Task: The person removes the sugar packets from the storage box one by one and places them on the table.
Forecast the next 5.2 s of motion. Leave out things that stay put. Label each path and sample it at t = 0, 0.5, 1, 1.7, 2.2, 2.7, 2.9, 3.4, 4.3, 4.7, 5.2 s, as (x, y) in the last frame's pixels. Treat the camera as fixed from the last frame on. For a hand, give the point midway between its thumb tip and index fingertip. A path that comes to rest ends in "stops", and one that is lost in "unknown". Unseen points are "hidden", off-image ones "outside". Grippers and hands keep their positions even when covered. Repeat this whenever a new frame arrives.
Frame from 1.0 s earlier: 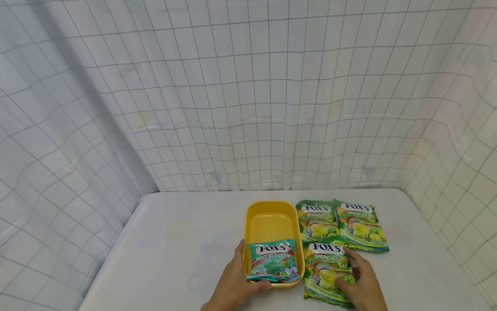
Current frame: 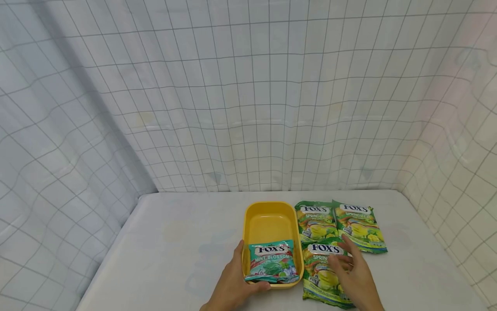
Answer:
right hand: (327, 241) (310, 229) (294, 226) (279, 227) (273, 229) (269, 232) (268, 233) (268, 235) (270, 239) (273, 240) (270, 244)

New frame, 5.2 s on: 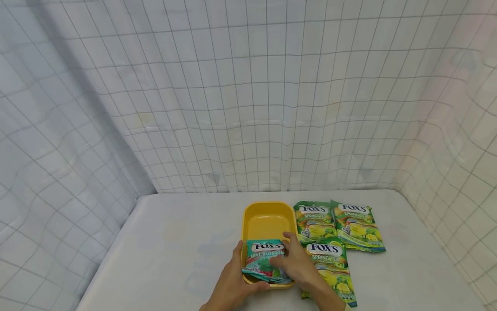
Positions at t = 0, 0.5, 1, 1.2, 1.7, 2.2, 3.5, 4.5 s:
teal Fox's Mint Blossom candy packet: (266, 260) (266, 260) (265, 253) (265, 255) (264, 255) (265, 256) (270, 247) (281, 247)
right hand: (269, 244) (268, 242) (270, 244) (265, 245) (258, 246) (256, 246) (263, 238) (275, 236)

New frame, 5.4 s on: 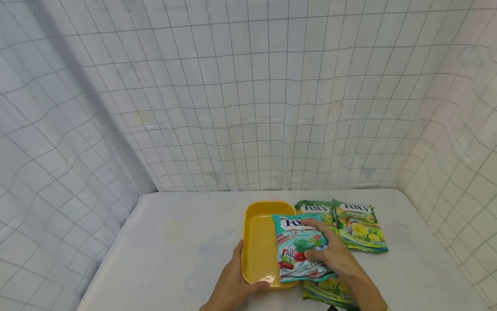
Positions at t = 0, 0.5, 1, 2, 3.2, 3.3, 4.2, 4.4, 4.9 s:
teal Fox's Mint Blossom candy packet: (301, 248) (312, 248) (325, 247) (357, 254) (376, 263) (376, 263) (374, 270) stops
right hand: (294, 236) (305, 236) (317, 235) (347, 240) (365, 248) (365, 249) (365, 254) stops

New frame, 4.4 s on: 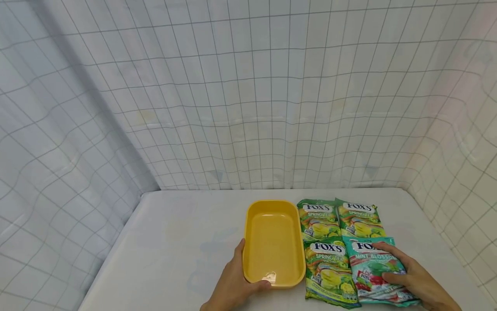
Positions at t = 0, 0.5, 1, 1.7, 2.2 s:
right hand: (366, 254) (366, 257) (371, 252) (374, 244) (365, 241)

